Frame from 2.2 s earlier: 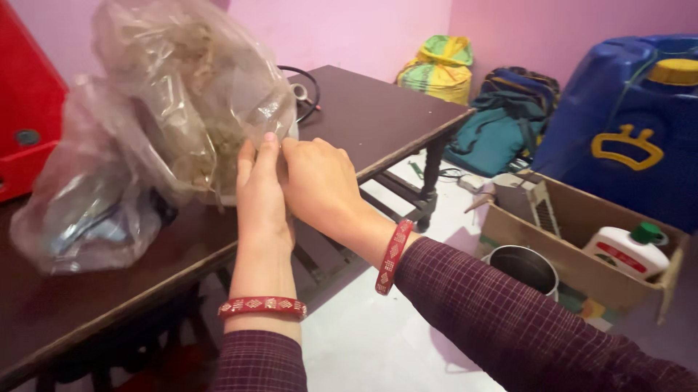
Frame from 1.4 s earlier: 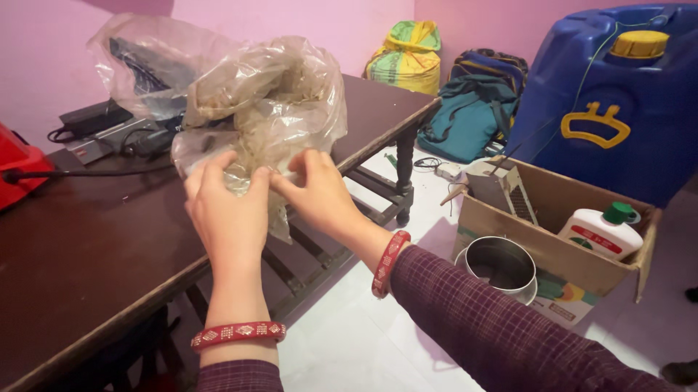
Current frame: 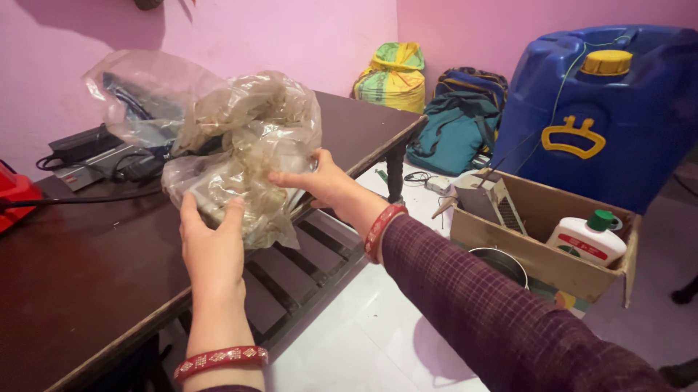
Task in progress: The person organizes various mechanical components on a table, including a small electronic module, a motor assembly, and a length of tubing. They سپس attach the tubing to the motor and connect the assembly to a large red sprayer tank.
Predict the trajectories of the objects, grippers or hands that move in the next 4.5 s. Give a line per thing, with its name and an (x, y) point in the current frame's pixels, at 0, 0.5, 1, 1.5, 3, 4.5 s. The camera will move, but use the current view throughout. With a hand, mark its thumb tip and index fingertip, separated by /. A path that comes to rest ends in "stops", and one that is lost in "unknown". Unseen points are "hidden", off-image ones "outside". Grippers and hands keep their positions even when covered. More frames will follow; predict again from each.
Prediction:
bundle of clear plastic bags with contents: (231, 144) (227, 145) (230, 139) (277, 141) (525, 123) (516, 157)
left hand: (240, 200)/(190, 192) (242, 205)/(189, 196) (239, 201)/(189, 203) (261, 191)/(219, 195) (529, 205)/(495, 179) (544, 223)/(508, 196)
right hand: (274, 175)/(317, 152) (283, 173)/(312, 156) (289, 162)/(299, 156) (324, 159)/(316, 158) (559, 134)/(576, 128) (530, 176)/(574, 137)

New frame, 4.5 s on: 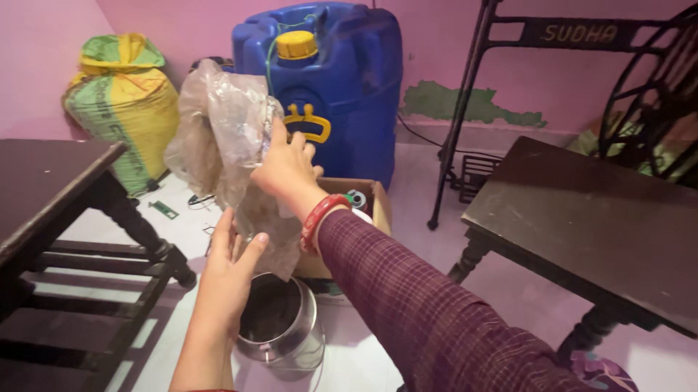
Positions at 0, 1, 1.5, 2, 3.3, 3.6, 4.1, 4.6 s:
bundle of clear plastic bags with contents: (231, 158) (248, 156) stops
left hand: (262, 236)/(230, 210) (36, 341)/outside outside outside outside outside outside outside
right hand: (248, 178)/(279, 122) outside outside outside outside outside outside outside

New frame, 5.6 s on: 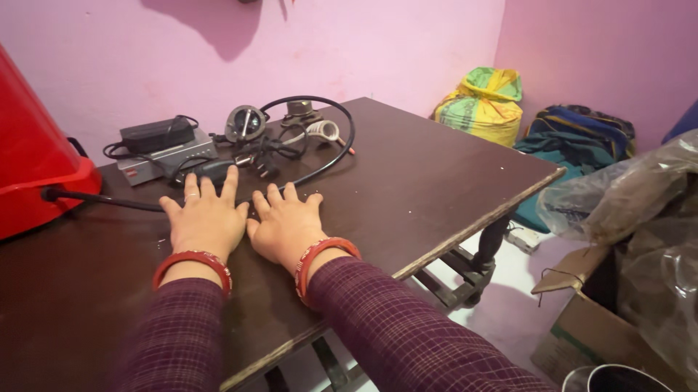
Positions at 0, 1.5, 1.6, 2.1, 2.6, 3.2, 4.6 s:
immersion heater rod with black handle and cord: (260, 156) (260, 156) (260, 156) (260, 156) (260, 156) (260, 156) (239, 202)
black sprayer hose with trigger handle: (294, 184) (294, 184) (294, 184) (294, 184) (284, 202) (259, 232) (250, 250)
left hand: (246, 205)/(232, 167) (258, 202)/(239, 175) (257, 204)/(234, 190) (255, 205)/(238, 195) (249, 222)/(228, 210) (236, 254)/(207, 244) (216, 252)/(192, 226)
right hand: (252, 220)/(260, 190) (255, 224)/(271, 194) (254, 225)/(271, 196) (258, 220)/(275, 202) (267, 232)/(288, 211) (269, 242)/(292, 227) (271, 256)/(261, 234)

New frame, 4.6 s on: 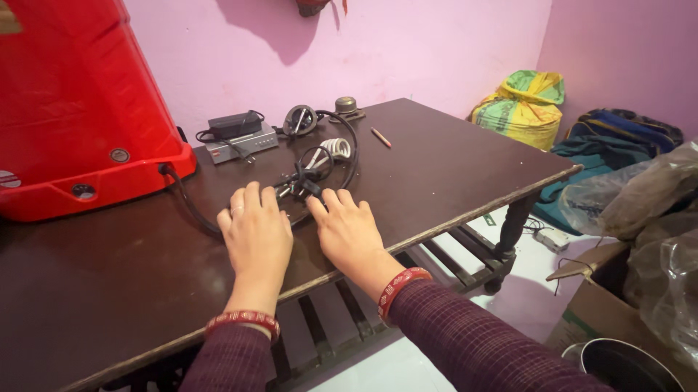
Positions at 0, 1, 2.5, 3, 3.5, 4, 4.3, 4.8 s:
immersion heater rod with black handle and cord: (302, 180) (295, 155) (592, 181) outside outside outside outside outside
left hand: (284, 215)/(270, 194) (291, 184)/(264, 195) (606, 239)/(567, 224) outside/(686, 227) outside outside outside outside
right hand: (323, 221)/(317, 205) (325, 221)/(329, 213) (605, 171)/(559, 198) outside outside outside outside outside

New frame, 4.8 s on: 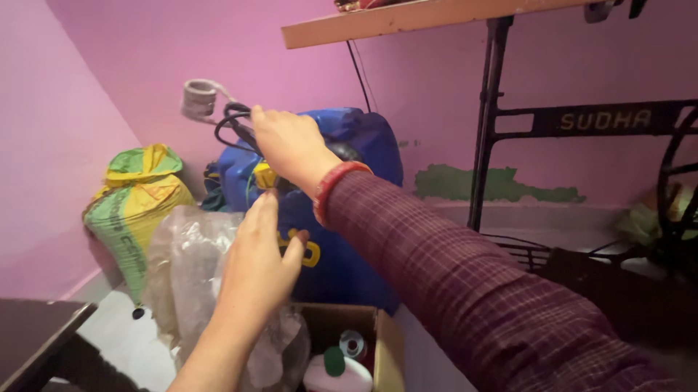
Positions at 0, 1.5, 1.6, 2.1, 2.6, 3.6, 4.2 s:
immersion heater rod with black handle and cord: (262, 131) (315, 121) (305, 124) stops
left hand: (301, 233)/(272, 192) (281, 233)/(248, 188) (253, 254)/(217, 204) outside outside outside unknown
right hand: (270, 137)/(263, 113) (256, 139)/(254, 137) (230, 146)/(229, 142) outside outside outside outside

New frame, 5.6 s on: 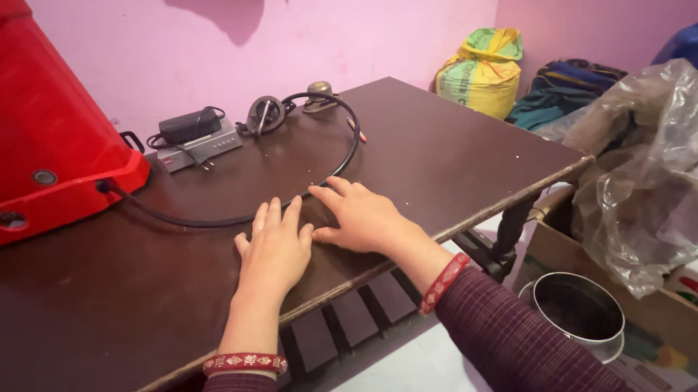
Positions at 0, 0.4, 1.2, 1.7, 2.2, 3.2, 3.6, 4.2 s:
black sprayer hose with trigger handle: (300, 198) (299, 214) (305, 243) (332, 219) (330, 217) (312, 220) (315, 218) (307, 214)
left hand: (309, 230)/(294, 199) (279, 224)/(284, 213) (299, 208)/(298, 191) (335, 189)/(328, 178) (332, 220)/(333, 204) (302, 185)/(319, 188) (316, 183)/(317, 169) (317, 216)/(317, 180)
right hand: (318, 238)/(315, 189) (332, 220)/(314, 180) (305, 245)/(311, 236) (342, 197)/(334, 200) (337, 190)/(339, 168) (325, 212)/(331, 193) (323, 221)/(331, 199) (324, 160)/(305, 182)

